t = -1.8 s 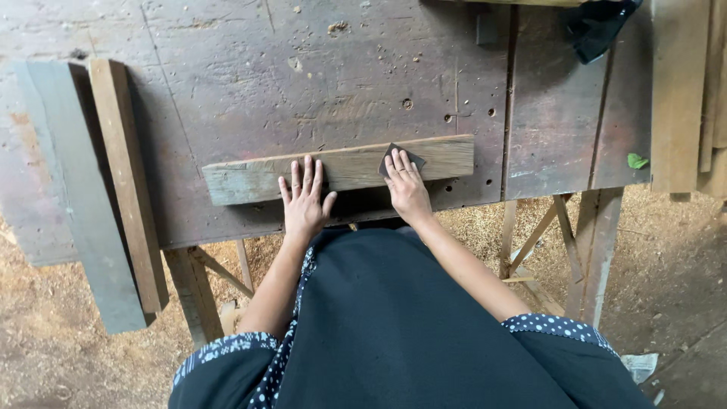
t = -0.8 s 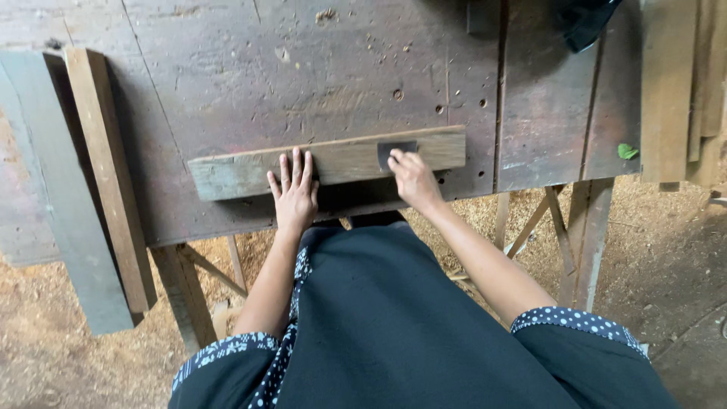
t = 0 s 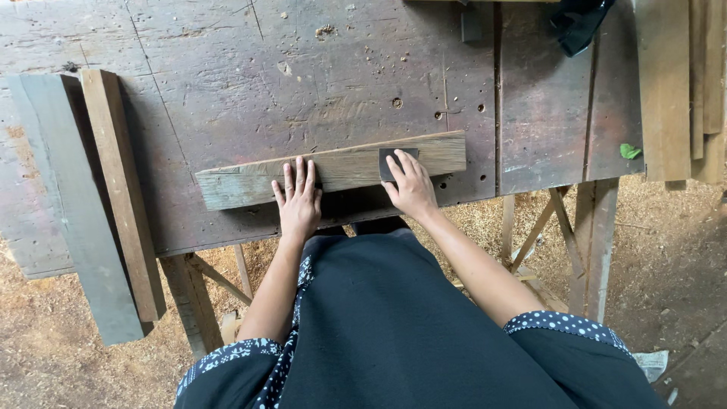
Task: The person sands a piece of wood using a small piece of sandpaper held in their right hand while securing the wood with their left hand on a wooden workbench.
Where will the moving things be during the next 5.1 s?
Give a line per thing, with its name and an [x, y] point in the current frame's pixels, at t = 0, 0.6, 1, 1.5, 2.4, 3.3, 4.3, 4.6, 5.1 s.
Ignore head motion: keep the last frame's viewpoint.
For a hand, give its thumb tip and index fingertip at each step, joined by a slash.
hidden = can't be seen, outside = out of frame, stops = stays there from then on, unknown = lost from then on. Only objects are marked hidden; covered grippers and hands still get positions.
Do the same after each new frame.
small dark sandpaper square: [398, 164] [399, 163] [400, 160] [400, 158] [400, 159] [402, 160] [420, 154] [415, 156] [439, 151]
right hand: [385, 184]/[390, 158] [385, 184]/[388, 164] [397, 178]/[392, 153] [382, 170]/[393, 146] [395, 174]/[395, 159] [388, 177]/[402, 157] [405, 171]/[419, 151] [411, 176]/[406, 161] [419, 153]/[425, 156]

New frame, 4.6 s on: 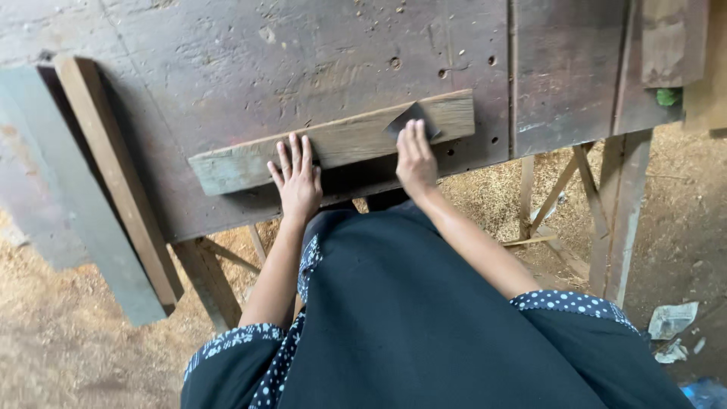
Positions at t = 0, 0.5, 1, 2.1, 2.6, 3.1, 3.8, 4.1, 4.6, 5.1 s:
small dark sandpaper square: [412, 124] [436, 117] [410, 130] [444, 113] [413, 123] [410, 123] [417, 119] [453, 100] [388, 122] [369, 128]
left hand: [318, 169]/[303, 138] [317, 169]/[305, 139] [317, 170]/[303, 139] [318, 169]/[305, 138] [317, 166]/[305, 135] [316, 165]/[304, 133] [323, 166]/[312, 134] [320, 167]/[310, 135] [332, 167]/[333, 130] [339, 173]/[342, 128]
right hand: [409, 146]/[403, 129] [415, 120]/[421, 123] [389, 135]/[397, 139] [447, 129]/[439, 112] [419, 147]/[409, 123] [424, 140]/[417, 117] [422, 141]/[422, 118] [440, 116]/[446, 97] [390, 141]/[390, 118] [380, 148]/[374, 129]

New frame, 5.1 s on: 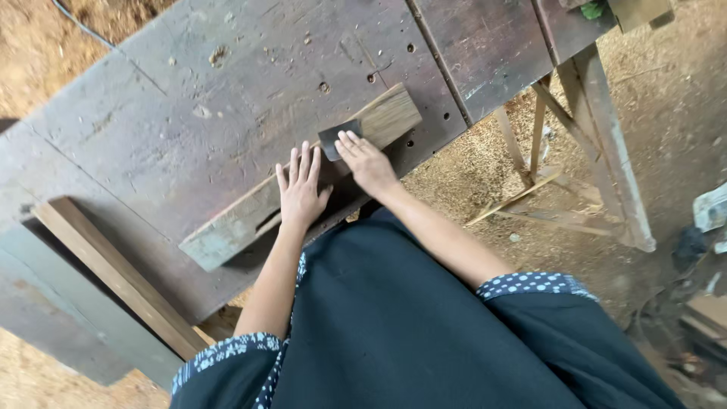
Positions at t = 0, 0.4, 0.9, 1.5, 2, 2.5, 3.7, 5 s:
small dark sandpaper square: [341, 139] [352, 129] [408, 89] [354, 147] [370, 141] [389, 131] [398, 119] [415, 109]
left hand: [329, 190]/[315, 149] [325, 194]/[313, 151] [328, 193]/[314, 150] [332, 189]/[324, 152] [325, 194]/[311, 156] [324, 197]/[310, 160] [324, 197]/[308, 161] [320, 194]/[307, 168]
right hand: [358, 153]/[346, 138] [364, 145]/[351, 131] [417, 108]/[406, 100] [358, 153]/[357, 144] [386, 152]/[372, 135] [398, 150]/[386, 135] [397, 132]/[398, 134] [395, 117]/[399, 123]

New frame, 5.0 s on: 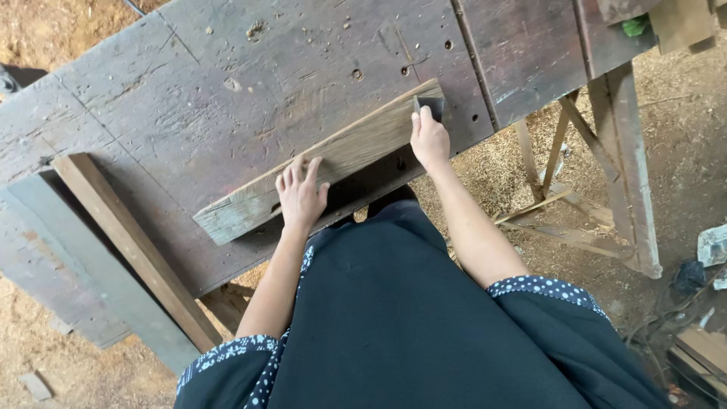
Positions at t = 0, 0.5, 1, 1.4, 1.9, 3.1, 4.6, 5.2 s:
small dark sandpaper square: [429, 109] [421, 94] [405, 90] [415, 83] [406, 86] [365, 122] [411, 111] [375, 131]
left hand: [327, 186]/[316, 158] [344, 171]/[334, 133] [344, 170]/[334, 136] [339, 167]/[323, 137] [330, 168]/[312, 145] [318, 168]/[298, 144] [324, 172]/[308, 151] [325, 172]/[309, 150]
right hand: [409, 116]/[412, 122] [399, 99]/[402, 109] [390, 100]/[391, 106] [393, 93]/[396, 98] [393, 100]/[389, 103] [356, 139]/[363, 142] [394, 125]/[398, 131] [366, 149]/[378, 151]

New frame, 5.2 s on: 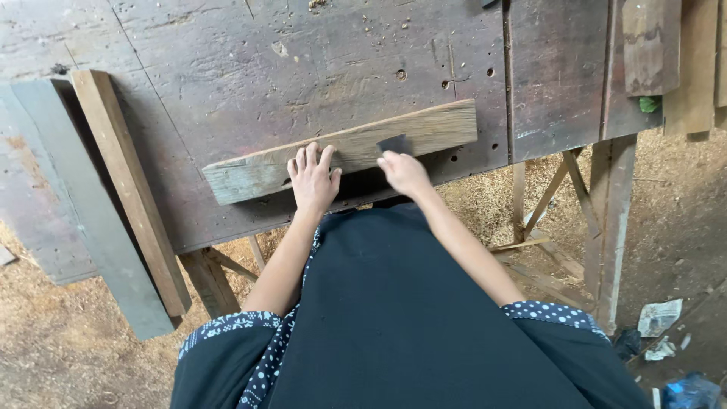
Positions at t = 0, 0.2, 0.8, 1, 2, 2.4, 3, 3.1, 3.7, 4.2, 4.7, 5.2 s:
small dark sandpaper square: [394, 148] [453, 134] [400, 129] [462, 106] [451, 121] [460, 126] [419, 136] [365, 157] [413, 139] [400, 119] [385, 112] [356, 120]
left hand: [339, 172]/[330, 148] [339, 172]/[330, 148] [340, 172]/[333, 148] [340, 174]/[333, 149] [339, 173]/[332, 150] [340, 173]/[333, 148] [340, 173]/[332, 147] [336, 172]/[331, 145] [341, 173]/[334, 148] [321, 170]/[308, 148] [305, 175]/[294, 147] [306, 177]/[298, 145]
right hand: [381, 161]/[391, 166] [430, 137]/[431, 146] [394, 133]/[396, 137] [440, 108]/[441, 115] [431, 124]/[434, 138] [432, 130]/[430, 138] [400, 146]/[400, 148] [363, 170]/[365, 174] [395, 152]/[393, 153] [381, 130]/[379, 130] [370, 121]/[374, 130] [339, 131]/[342, 133]

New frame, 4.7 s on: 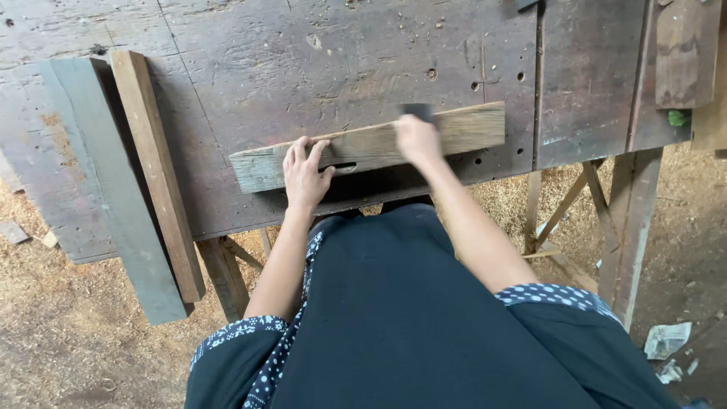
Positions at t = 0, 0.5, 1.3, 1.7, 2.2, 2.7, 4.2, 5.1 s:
small dark sandpaper square: [416, 116] [387, 121] [358, 131] [351, 132] [371, 139] [359, 147] [414, 144] [422, 141]
right hand: [400, 123]/[402, 133] [369, 130]/[371, 132] [344, 141]/[353, 147] [342, 143]/[352, 146] [371, 156]/[368, 148] [368, 163]/[365, 158] [410, 164]/[405, 139] [410, 156]/[410, 137]

